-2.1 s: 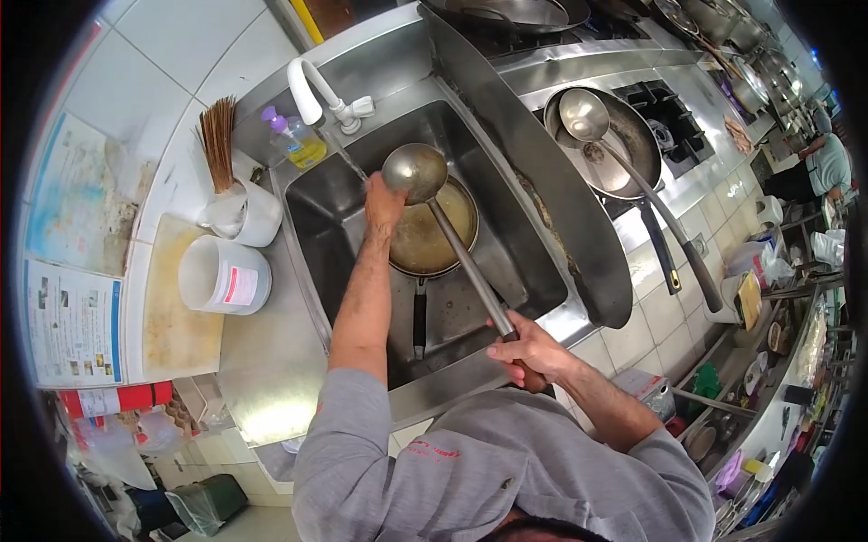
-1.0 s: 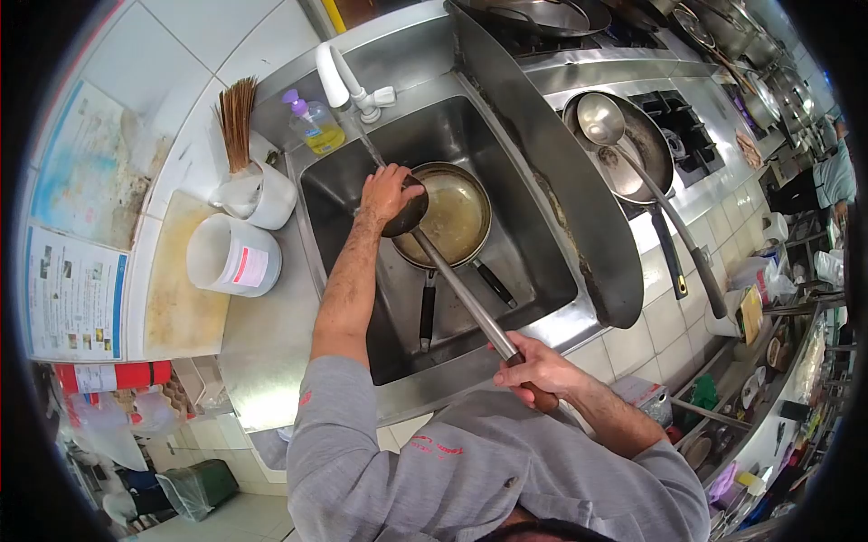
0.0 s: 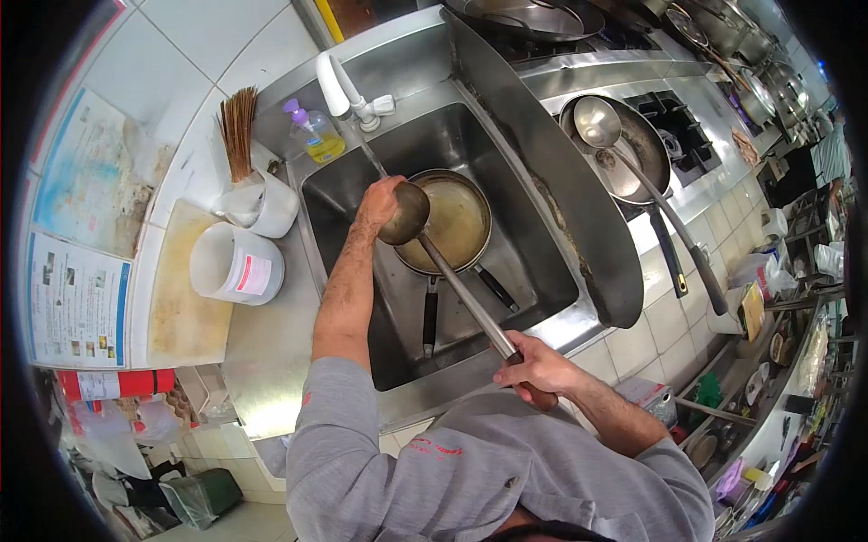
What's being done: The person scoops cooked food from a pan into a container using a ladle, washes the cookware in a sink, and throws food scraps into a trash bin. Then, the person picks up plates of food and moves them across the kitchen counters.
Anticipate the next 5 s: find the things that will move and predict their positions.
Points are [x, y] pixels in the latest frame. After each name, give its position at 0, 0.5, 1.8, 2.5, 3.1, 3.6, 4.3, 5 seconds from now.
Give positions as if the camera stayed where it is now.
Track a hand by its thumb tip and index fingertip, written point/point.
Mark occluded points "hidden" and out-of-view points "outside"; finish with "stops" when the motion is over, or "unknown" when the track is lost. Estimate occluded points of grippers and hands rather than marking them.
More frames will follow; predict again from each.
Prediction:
long metal ladle with wooden handle: [454, 282] [447, 251] [450, 246] [448, 240] [455, 240] [480, 279] [464, 273] [466, 261]
left hand: [398, 184]/[404, 177] [397, 184]/[397, 182] [376, 155]/[394, 160] [395, 145]/[384, 145] [426, 175]/[433, 187] [411, 175]/[403, 164] [382, 187]/[381, 179] [388, 164]/[385, 159]
right hand: [499, 376]/[496, 350] [477, 341]/[476, 316] [487, 334]/[475, 321] [483, 336]/[485, 312] [484, 326]/[480, 297] [527, 370]/[519, 337] [514, 363]/[505, 328] [510, 355]/[500, 318]

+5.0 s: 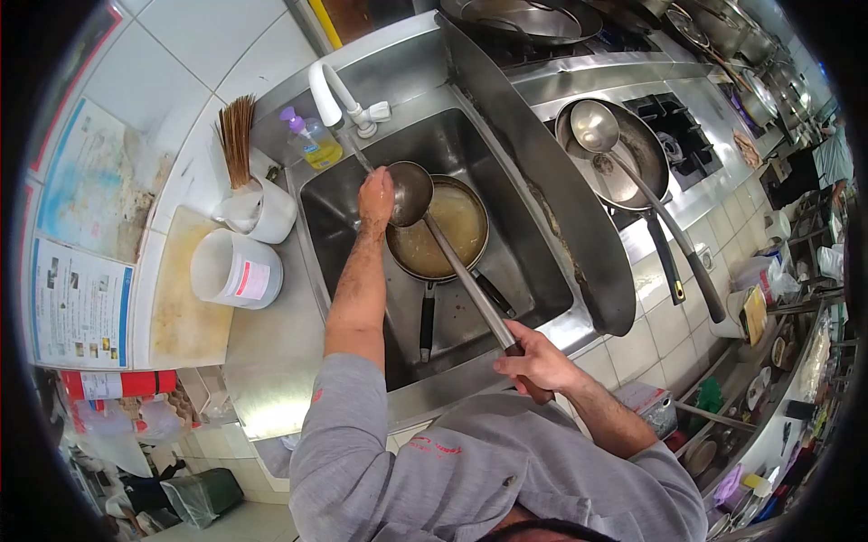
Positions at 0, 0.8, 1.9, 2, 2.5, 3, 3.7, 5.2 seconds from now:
long metal ladle with wooden handle: [458, 268] [434, 223] [439, 250] [447, 251] [470, 275] [452, 278] [455, 250] [465, 254]
left hand: [384, 171]/[381, 166] [438, 211]/[444, 224] [395, 196]/[403, 203] [388, 200]/[386, 209] [387, 184]/[386, 183] [368, 193]/[367, 202] [367, 143]/[369, 153] [453, 392]/[444, 384]
right hand: [499, 363]/[490, 326] [463, 309]/[459, 281] [492, 325]/[473, 300] [492, 338]/[479, 305] [520, 367]/[511, 323] [494, 368]/[487, 319] [508, 315]/[494, 280] [732, 521]/[723, 516]

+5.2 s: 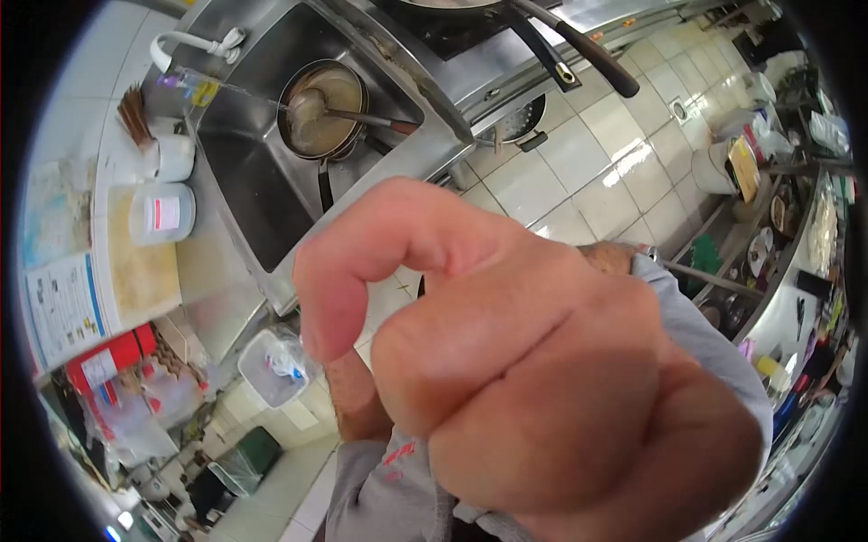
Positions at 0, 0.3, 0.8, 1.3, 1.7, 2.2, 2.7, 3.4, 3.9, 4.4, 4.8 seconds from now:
left hand: [318, 247]/[317, 243] [316, 264]/[311, 262] [318, 249]/[323, 250] [295, 258]/[288, 257] unknown
right hand: outside/[488, 493] [681, 455]/[684, 466] [657, 465]/[686, 441] [657, 381]/[616, 358] unknown

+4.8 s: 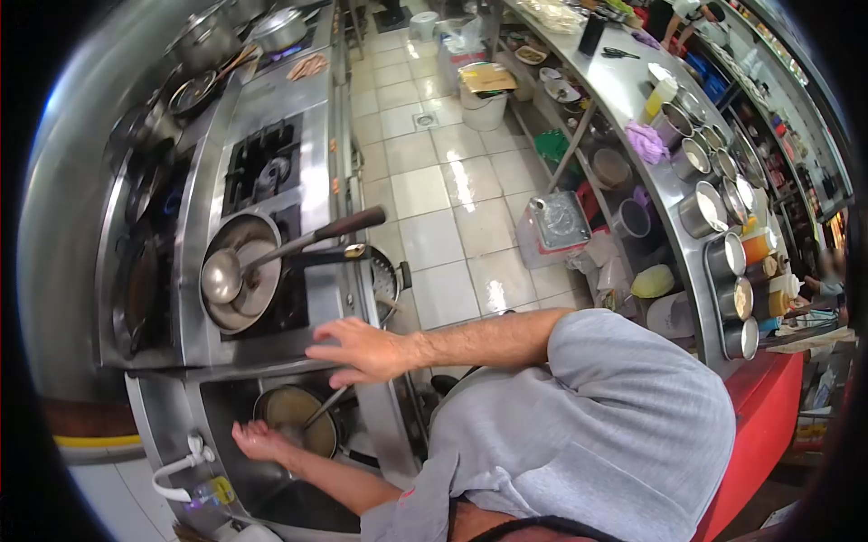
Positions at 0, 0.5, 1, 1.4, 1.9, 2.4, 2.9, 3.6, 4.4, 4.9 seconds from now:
left hand: [232, 421]/[241, 424] [399, 286]/[410, 303] [458, 224]/[439, 218] [434, 232]/[431, 237] [429, 167]/[425, 171] [415, 239]/[415, 242] [432, 250]/[428, 252] [431, 358]/[425, 359] [432, 400]/[431, 401] [482, 350]/[474, 350]
right hand: [340, 380]/[316, 349] [551, 221]/[547, 206] [554, 194]/[547, 187] [587, 10]/[581, 3] outside [533, 47]/[530, 39] [706, 48]/[683, 35] [658, 96]/[650, 96] [615, 141]/[627, 123] [631, 145]/[639, 119]

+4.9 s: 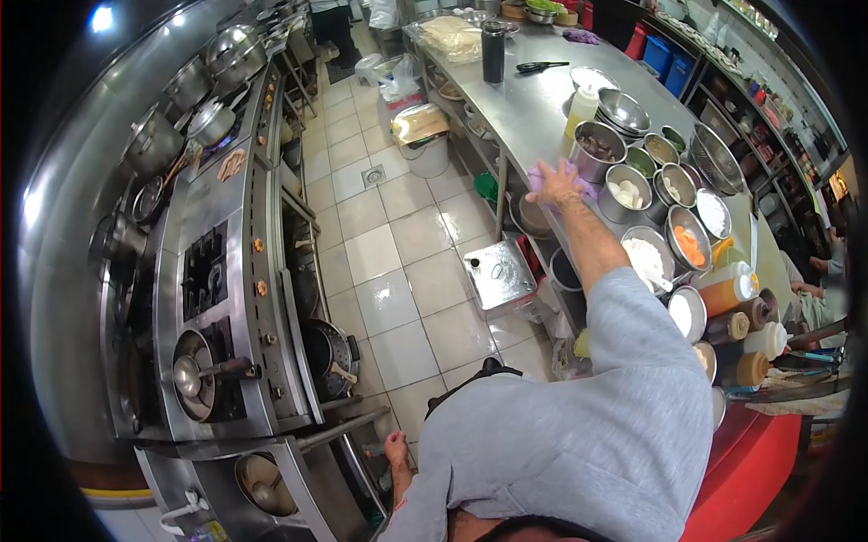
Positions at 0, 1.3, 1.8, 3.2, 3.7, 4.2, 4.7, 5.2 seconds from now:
purple cleaning cloth: [559, 182] [613, 503] [473, 534] [309, 313] [238, 217] [218, 169] [228, 168] [230, 189]
left hand: [403, 428]/[398, 427] [451, 315]/[451, 312] [499, 306]/[499, 305] [478, 343]/[484, 342] [426, 309]/[433, 311] [410, 256]/[419, 261] [398, 261]/[404, 267] [421, 255]/[429, 260]
right hand: [531, 199]/[543, 159] [629, 539]/[638, 513] outside [293, 329]/[303, 330] [219, 218]/[223, 228] [211, 175]/[208, 174] [213, 164]/[214, 171] [215, 188]/[215, 195]

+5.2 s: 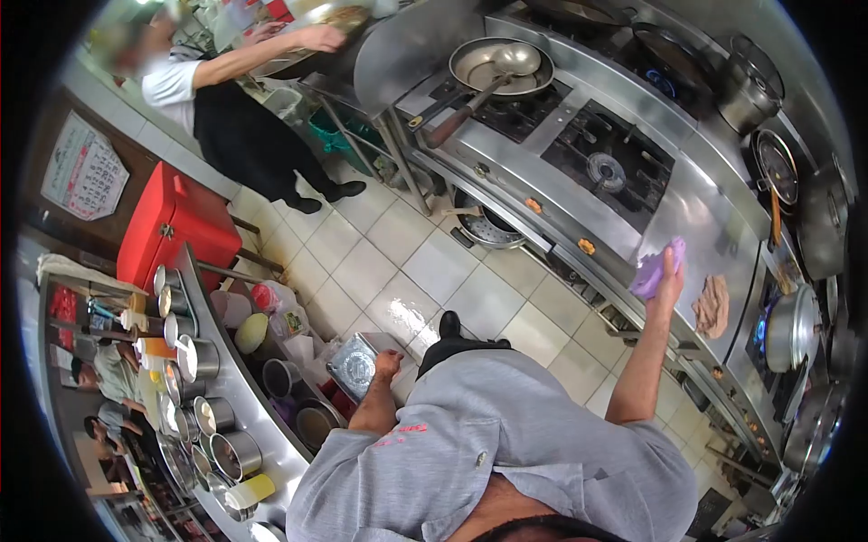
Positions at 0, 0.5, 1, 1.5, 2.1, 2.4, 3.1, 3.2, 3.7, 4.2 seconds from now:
purple cleaning cloth: [658, 270] [602, 282] [394, 314] [275, 464] [290, 485] [290, 485] [290, 485] [290, 485] [290, 485] [290, 495]
left hand: [401, 350]/[397, 351] [407, 341]/[403, 342] [362, 319]/[387, 304] [276, 455]/[265, 466] [348, 376]/[344, 378] [390, 416]/[393, 418] [389, 481]/[392, 486] [390, 516]/[396, 526] outside outside
right hand: [671, 248]/[670, 243] [611, 256]/[607, 253] [399, 317]/[393, 297] [348, 266]/[349, 268] unknown

